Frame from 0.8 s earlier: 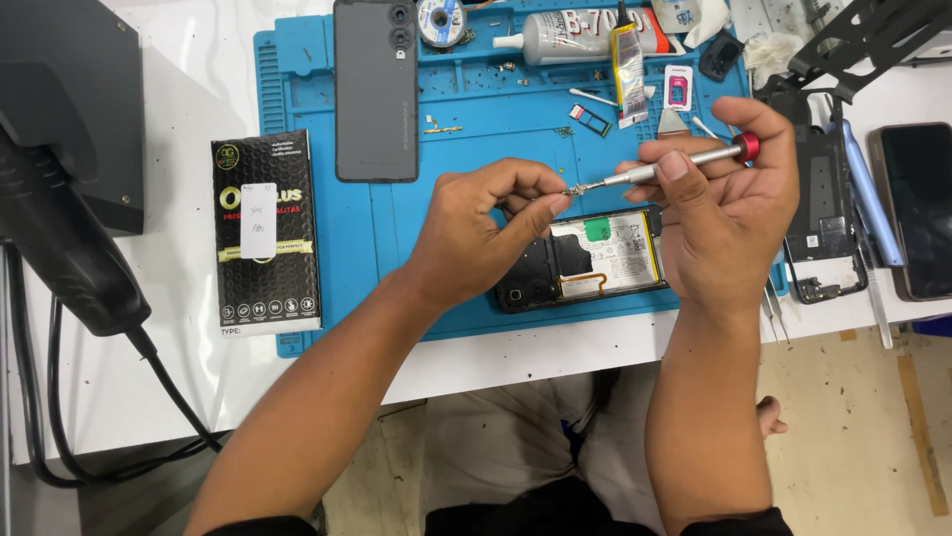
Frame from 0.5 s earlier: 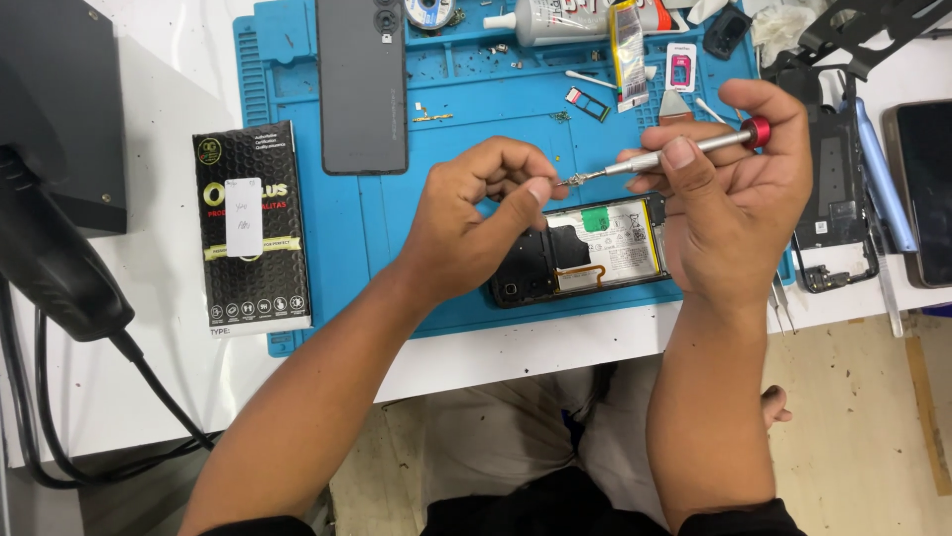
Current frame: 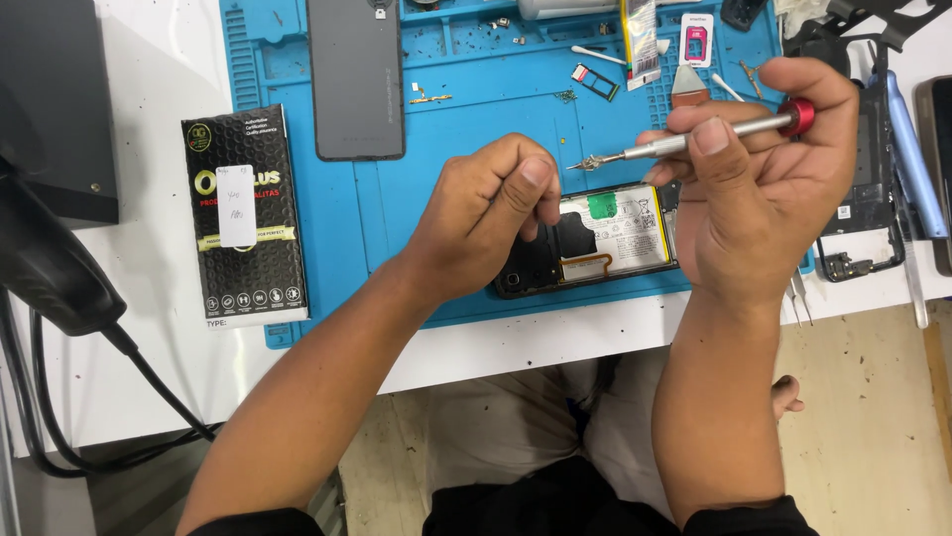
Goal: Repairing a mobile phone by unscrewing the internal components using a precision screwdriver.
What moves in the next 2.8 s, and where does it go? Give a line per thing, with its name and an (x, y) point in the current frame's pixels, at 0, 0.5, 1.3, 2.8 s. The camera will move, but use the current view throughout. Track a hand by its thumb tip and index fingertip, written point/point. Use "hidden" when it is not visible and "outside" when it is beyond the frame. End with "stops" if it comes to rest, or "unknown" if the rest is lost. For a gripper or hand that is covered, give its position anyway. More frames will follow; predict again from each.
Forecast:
silver precision screwdriver with red cap: (693, 140) (689, 149) (687, 155) (617, 213)
left hand: (541, 164)/(551, 204) (545, 168)/(555, 216) (543, 171)/(545, 218) (528, 190)/(512, 186)
right hand: (710, 116)/(769, 76) (693, 128)/(754, 74) (678, 142)/(768, 70) (591, 211)/(646, 145)

